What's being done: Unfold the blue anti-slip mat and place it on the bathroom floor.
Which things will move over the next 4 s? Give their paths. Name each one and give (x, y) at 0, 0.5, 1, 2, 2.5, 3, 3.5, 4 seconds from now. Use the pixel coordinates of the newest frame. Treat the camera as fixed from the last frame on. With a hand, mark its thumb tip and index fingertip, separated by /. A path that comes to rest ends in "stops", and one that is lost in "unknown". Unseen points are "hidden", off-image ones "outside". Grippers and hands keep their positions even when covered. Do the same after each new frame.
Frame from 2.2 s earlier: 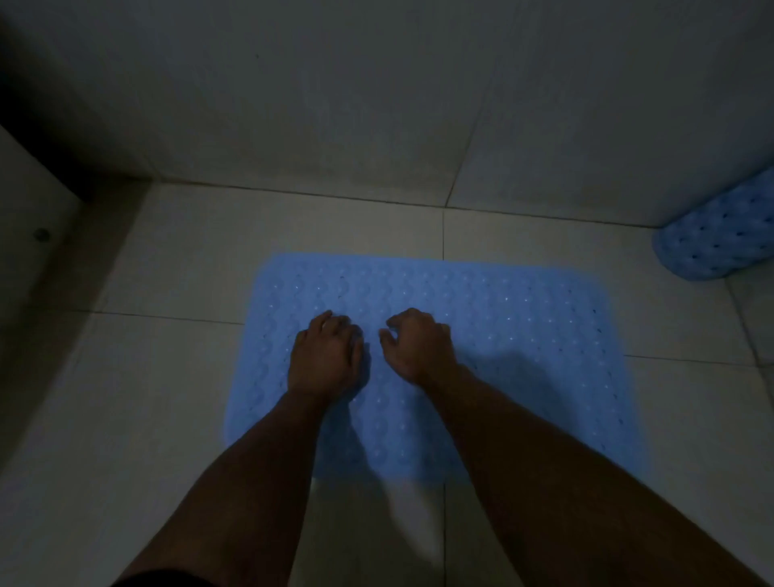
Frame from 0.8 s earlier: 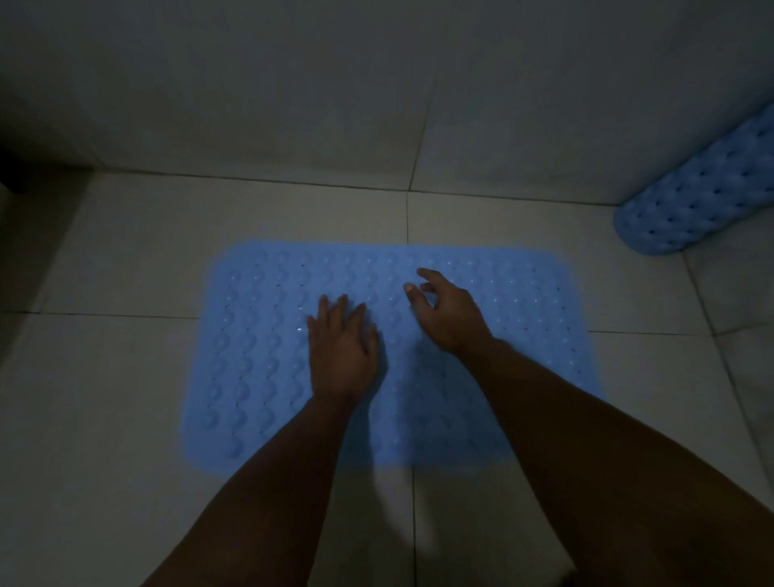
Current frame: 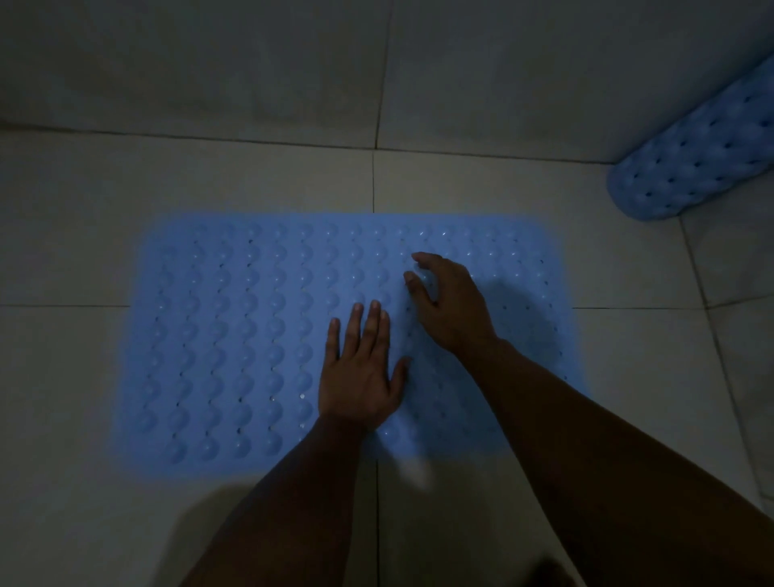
left hand: (404, 357)/(379, 313) (377, 324)/(369, 298) (376, 308)/(373, 283) (511, 382)/(495, 330) (514, 356)/(493, 322) (473, 319)/(468, 296) (466, 327)/(464, 302) (473, 331)/(476, 302)
right hand: (410, 276)/(416, 259) (391, 356)/(411, 309) (392, 358)/(411, 313) (512, 298)/(502, 292) (526, 293)/(518, 291) (481, 354)/(505, 315) (482, 352)/(502, 312) (503, 369)/(531, 324)

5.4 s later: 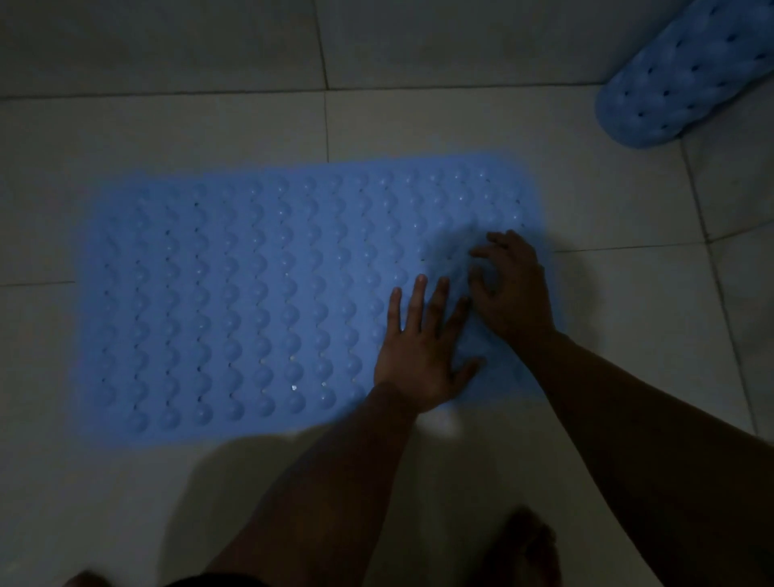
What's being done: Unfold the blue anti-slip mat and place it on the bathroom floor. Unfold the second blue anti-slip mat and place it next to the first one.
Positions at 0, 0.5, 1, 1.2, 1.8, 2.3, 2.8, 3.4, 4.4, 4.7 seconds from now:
blue anti-slip bath mat: (695, 67) (695, 67) (695, 67) (695, 67) (695, 67) (695, 67) (695, 67) (695, 67) (695, 67) outside
left hand: (478, 357)/(460, 301) (308, 299)/(316, 272) (253, 310)/(258, 281) (245, 316)/(251, 288) (313, 362)/(288, 310) (268, 351)/(258, 309) (74, 349)/(70, 324) (104, 343)/(103, 313) (302, 147)/(287, 134) (615, 40)/outside
right hand: (475, 268)/(476, 255) (357, 299)/(364, 277) (286, 364)/(309, 312) (286, 343)/(306, 313) (296, 268)/(305, 273) (274, 262)/(288, 270) (121, 400)/(152, 333) (145, 303)/(149, 304) outside outside

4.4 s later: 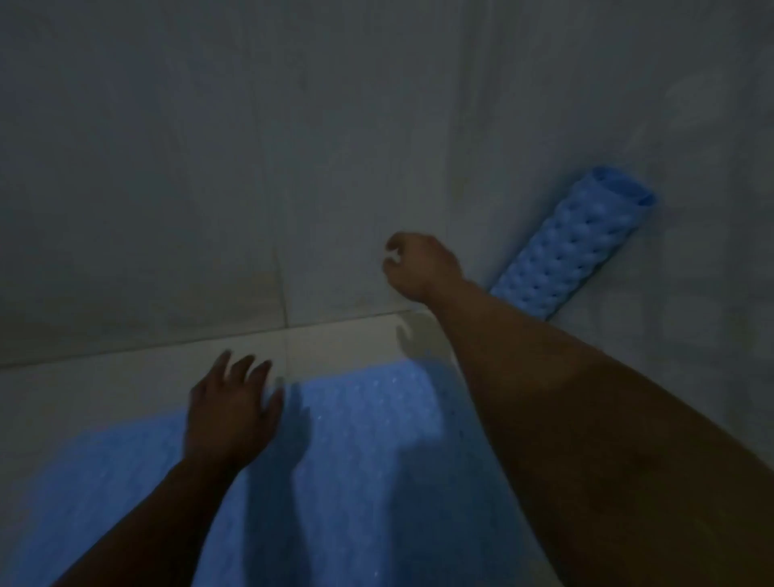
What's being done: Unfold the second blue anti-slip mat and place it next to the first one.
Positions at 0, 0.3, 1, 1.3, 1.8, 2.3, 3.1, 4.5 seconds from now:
blue anti-slip bath mat: (568, 246) (561, 261) (349, 281) (176, 352) (17, 349) (67, 422) outside outside
left hand: (278, 392)/(263, 377) (469, 312)/(456, 277) (347, 219)/(310, 131) (180, 284)/(151, 259) outside outside outside outside
right hand: (385, 262)/(388, 248) (560, 224)/(614, 181) (349, 193)/(337, 164) (177, 260)/(181, 240) (207, 262)/(219, 248) (227, 293)/(221, 295) (216, 431)/(210, 413) outside

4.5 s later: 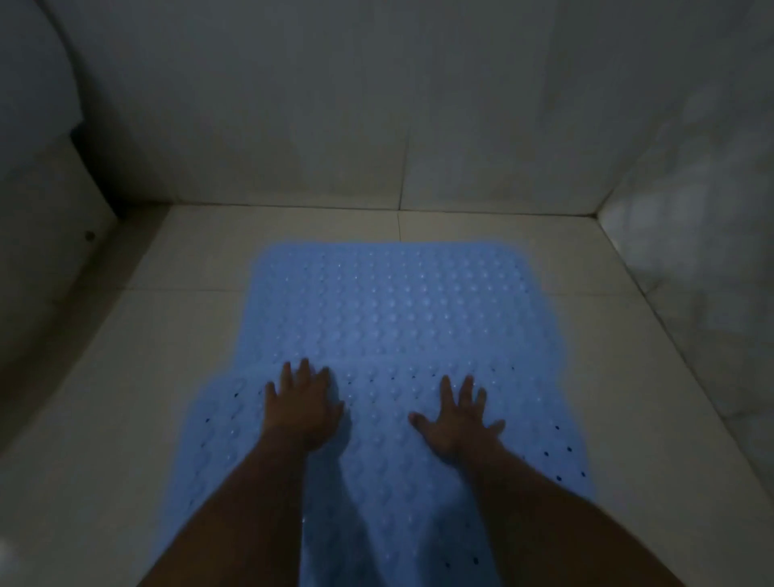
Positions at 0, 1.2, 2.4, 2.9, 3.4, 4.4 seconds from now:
blue anti-slip bath mat: (382, 478) (405, 504) stops
left hand: (342, 400)/(323, 365) (381, 467)/(346, 422) (385, 463)/(358, 418) (294, 429)/(277, 391) (291, 434)/(272, 393) (233, 421)/(235, 393)
right hand: (411, 411)/(447, 378) (432, 458)/(474, 419) (446, 451)/(488, 411) (362, 403)/(372, 377) (346, 399)/(352, 377) (266, 430)/(294, 391)

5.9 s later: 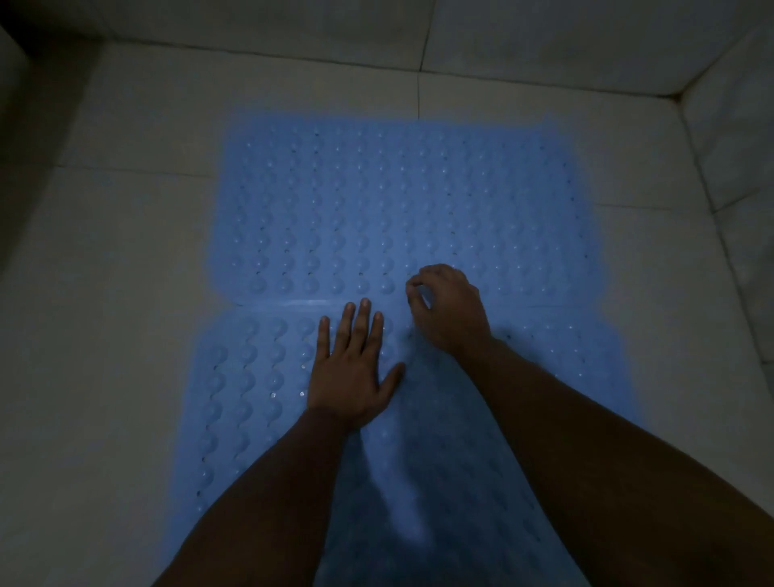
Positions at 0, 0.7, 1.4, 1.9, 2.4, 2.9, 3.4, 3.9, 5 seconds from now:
left hand: (400, 362)/(377, 314) (355, 335)/(352, 302) (425, 318)/(415, 285) (505, 373)/(482, 324) (503, 347)/(487, 317) (479, 348)/(466, 321) (488, 325)/(473, 296) (586, 377)/(561, 325) (544, 359)/(537, 326)
right hand: (412, 290)/(411, 286) (374, 358)/(404, 312) (479, 306)/(479, 297) (527, 316)/(524, 305) (521, 324)/(530, 293) (485, 364)/(509, 323) (524, 316)/(519, 317) (607, 311)/(594, 311) (550, 363)/(590, 325)

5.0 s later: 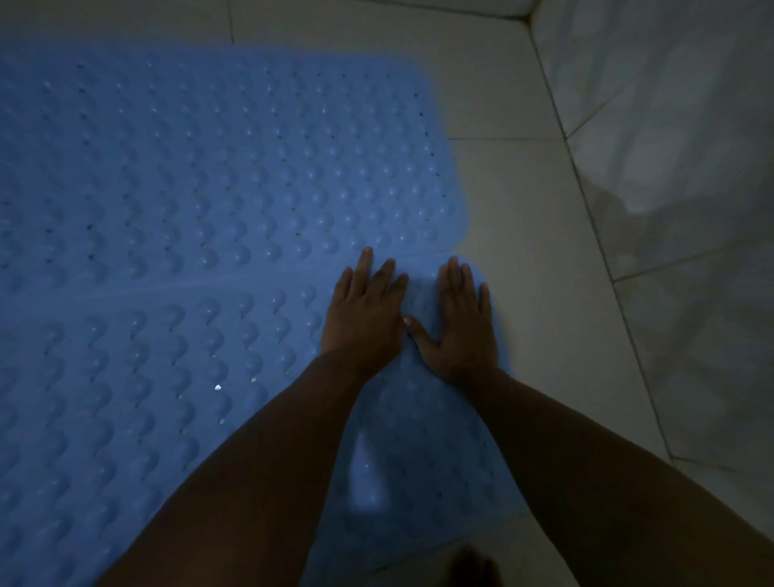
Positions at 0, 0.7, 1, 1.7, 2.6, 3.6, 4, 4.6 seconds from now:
left hand: (399, 315)/(396, 280) (390, 313)/(382, 285) (392, 319)/(383, 290) (456, 365)/(430, 310) (288, 353)/(282, 304) (325, 369)/(319, 321) (350, 380)/(321, 318) (197, 361)/(203, 328)
right hand: (410, 318)/(449, 269) (413, 354)/(459, 302) (413, 352)/(455, 301) (456, 257)/(452, 248) (306, 366)/(332, 317) (336, 289)/(336, 268) (340, 278)/(335, 261) (238, 378)/(251, 332)

